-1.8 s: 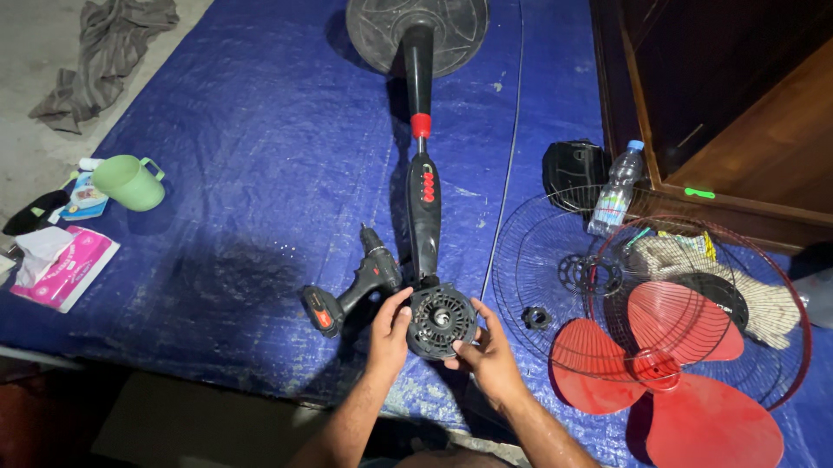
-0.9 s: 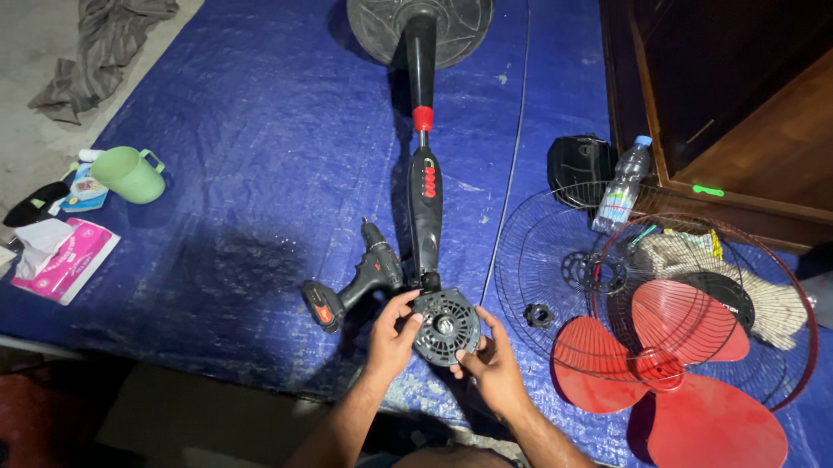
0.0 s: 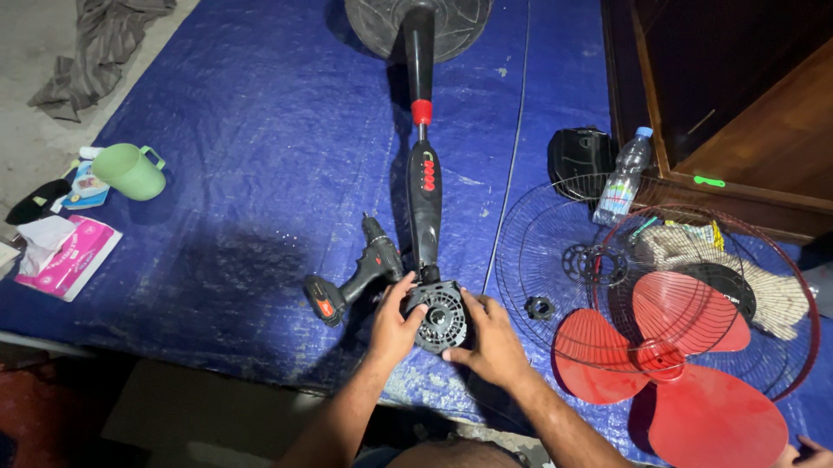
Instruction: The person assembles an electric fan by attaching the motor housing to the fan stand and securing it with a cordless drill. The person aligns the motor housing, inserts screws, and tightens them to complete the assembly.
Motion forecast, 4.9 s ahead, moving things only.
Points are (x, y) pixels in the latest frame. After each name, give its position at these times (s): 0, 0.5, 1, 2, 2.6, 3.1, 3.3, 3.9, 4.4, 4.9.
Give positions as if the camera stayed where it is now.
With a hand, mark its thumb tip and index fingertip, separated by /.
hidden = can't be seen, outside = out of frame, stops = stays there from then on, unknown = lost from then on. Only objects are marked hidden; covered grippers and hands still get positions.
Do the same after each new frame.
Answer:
left hand: (424, 309)/(411, 275) (420, 312)/(415, 282) (420, 297)/(416, 286) (422, 306)/(419, 279) (424, 306)/(417, 285) (427, 306)/(419, 286) (425, 307)/(416, 287) (429, 311)/(418, 285) (434, 328)/(438, 312) (451, 329)/(449, 306)
right hand: (446, 360)/(465, 289) (438, 360)/(463, 289) (435, 356)/(469, 290) (435, 364)/(469, 298) (432, 362)/(466, 294) (432, 363)/(463, 293) (434, 364)/(464, 291) (435, 364)/(470, 290) (434, 365)/(464, 296) (428, 359)/(462, 296)

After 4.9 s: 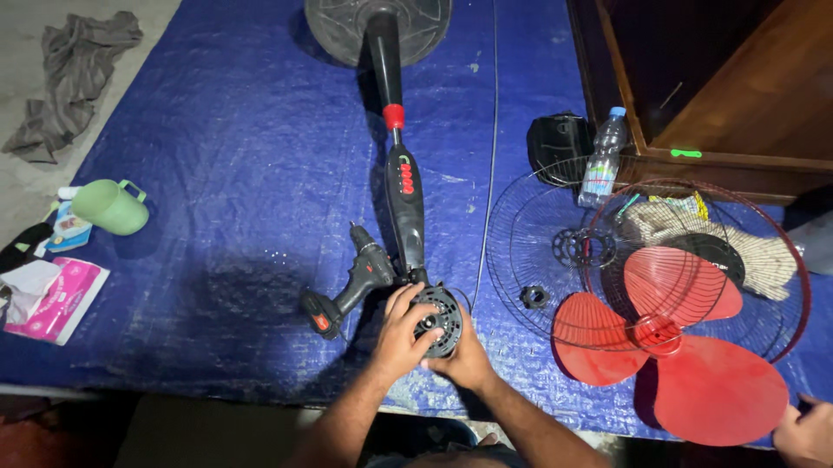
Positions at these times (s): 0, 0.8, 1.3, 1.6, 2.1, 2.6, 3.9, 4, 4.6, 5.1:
round black vented motor housing cover: (435, 321) (447, 302) (446, 291) (446, 288) (444, 289) (452, 299) (450, 286) (451, 287) (443, 293) (444, 297)
black and red fan stand with motor: (404, 178) (407, 162) (402, 155) (404, 153) (401, 155) (403, 159) (401, 148) (407, 148) (399, 150) (400, 152)
left hand: (440, 331)/(435, 308) (454, 311)/(443, 288) (452, 302)/(438, 280) (451, 300)/(439, 279) (453, 300)/(438, 279) (461, 311)/(447, 287) (459, 296)/(445, 268) (459, 296)/(446, 270) (452, 305)/(442, 274) (453, 314)/(454, 279)
right hand: (421, 364)/(448, 297) (487, 306)/(458, 298) (501, 296)/(460, 289) (499, 295)/(459, 287) (498, 297)/(461, 289) (504, 298)/(467, 289) (506, 296)/(476, 273) (508, 298)/(477, 277) (507, 297)/(471, 284) (506, 299)/(471, 288)

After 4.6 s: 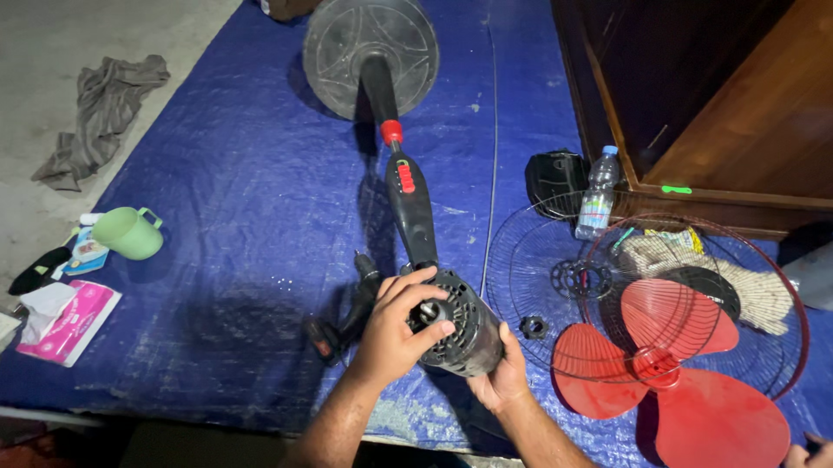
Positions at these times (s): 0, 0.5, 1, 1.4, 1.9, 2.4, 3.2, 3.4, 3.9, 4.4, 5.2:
round black vented motor housing cover: (442, 316) (444, 320) (447, 324) (451, 322) (440, 312) (449, 320) (454, 317) (453, 319) (454, 315) (458, 314) (466, 315)
left hand: (450, 325)/(440, 295) (450, 334)/(452, 300) (454, 338)/(438, 277) (458, 339)/(440, 278) (445, 324)/(435, 266) (454, 338)/(443, 272) (439, 327)/(428, 291) (433, 328)/(426, 292) (428, 345)/(418, 288) (435, 322)/(426, 281) (446, 323)/(435, 281)
right hand: (506, 322)/(471, 309) (505, 324)/(471, 313) (506, 325)/(472, 315) (507, 327)/(472, 314) (500, 306)/(486, 289) (485, 328)/(474, 310) (491, 328)/(475, 308) (488, 329)/(472, 309) (494, 327)/(460, 321) (495, 331)/(464, 320) (479, 338)/(481, 314)

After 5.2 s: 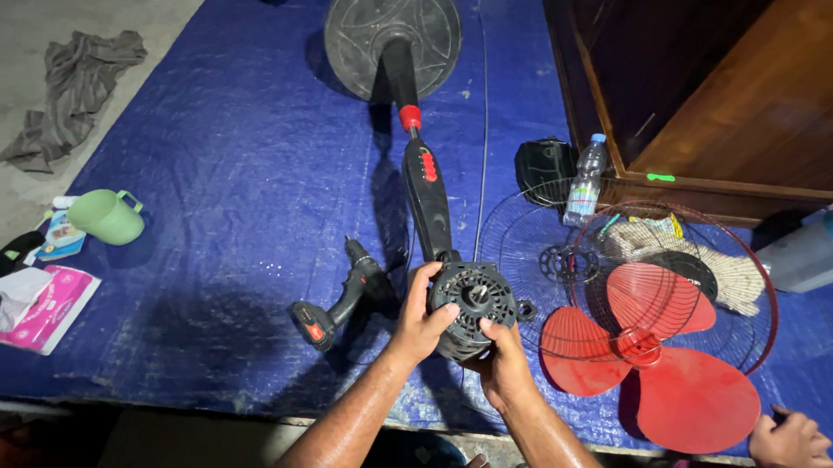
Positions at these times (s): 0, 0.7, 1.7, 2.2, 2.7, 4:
round black vented motor housing cover: (472, 300) (473, 300) (475, 304) (472, 318) (468, 323) (444, 336)
black and red fan stand with motor: (423, 168) (422, 167) (422, 170) (420, 174) (422, 178) (408, 185)
left hand: (454, 308)/(441, 267) (454, 310)/(438, 273) (441, 310)/(437, 286) (442, 322)/(431, 290) (441, 326)/(436, 290) (422, 303)/(427, 302)
right hand: (487, 323)/(485, 299) (488, 322)/(486, 296) (505, 320)/(491, 297) (499, 311)/(483, 299) (481, 306)/(472, 300) (473, 328)/(459, 304)

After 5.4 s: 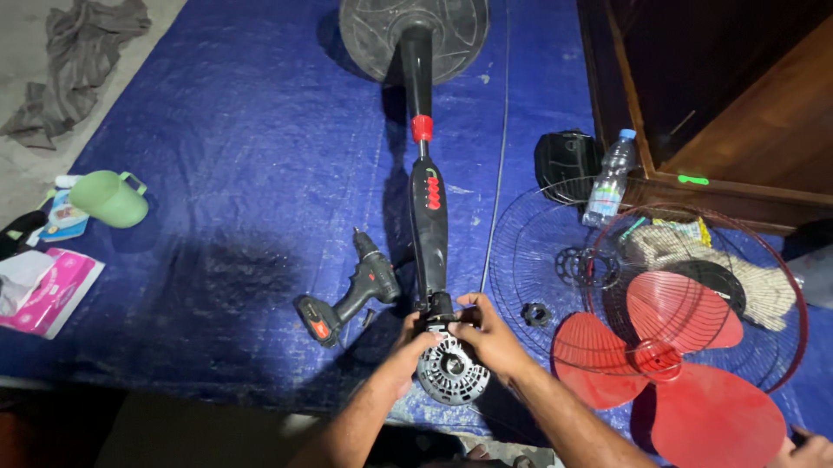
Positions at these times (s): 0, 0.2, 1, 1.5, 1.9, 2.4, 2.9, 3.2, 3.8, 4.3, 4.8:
round black vented motor housing cover: (453, 365) (458, 362) (465, 350) (459, 355) (460, 356) (456, 352) (457, 349) (456, 352) (462, 363) (456, 362) (454, 357)
left hand: (437, 335)/(431, 313) (438, 344)/(434, 308) (449, 327)/(449, 311) (445, 335)/(445, 314) (451, 339)/(442, 314) (448, 336)/(438, 312) (441, 343)/(436, 320) (441, 323)/(443, 316) (456, 343)/(436, 326) (440, 351)/(439, 327) (439, 344)/(439, 324)
right hand: (453, 327)/(457, 304) (445, 325)/(452, 302) (454, 312)/(454, 301) (448, 323)/(448, 309) (446, 322)/(448, 312) (441, 320)/(451, 311) (452, 317)/(446, 310) (446, 319)/(446, 303) (442, 325)/(436, 319) (438, 323)/(437, 314) (437, 320)/(438, 311)

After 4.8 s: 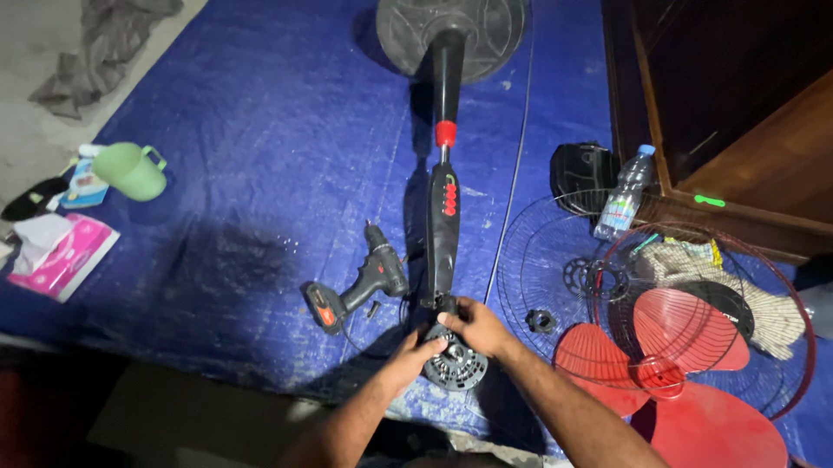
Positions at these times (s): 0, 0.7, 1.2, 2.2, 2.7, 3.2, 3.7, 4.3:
left hand: (442, 342)/(442, 323) (438, 343)/(436, 329) (437, 345)/(434, 331) (424, 340)/(425, 328) (429, 340)/(427, 328) (436, 340)/(429, 324) stops
right hand: (442, 319)/(443, 310) (460, 345)/(466, 320) (463, 345)/(467, 322) (525, 372)/(534, 363) (525, 374)/(530, 373) (524, 375)/(530, 375) (481, 370)/(478, 360) (477, 366)/(476, 352)

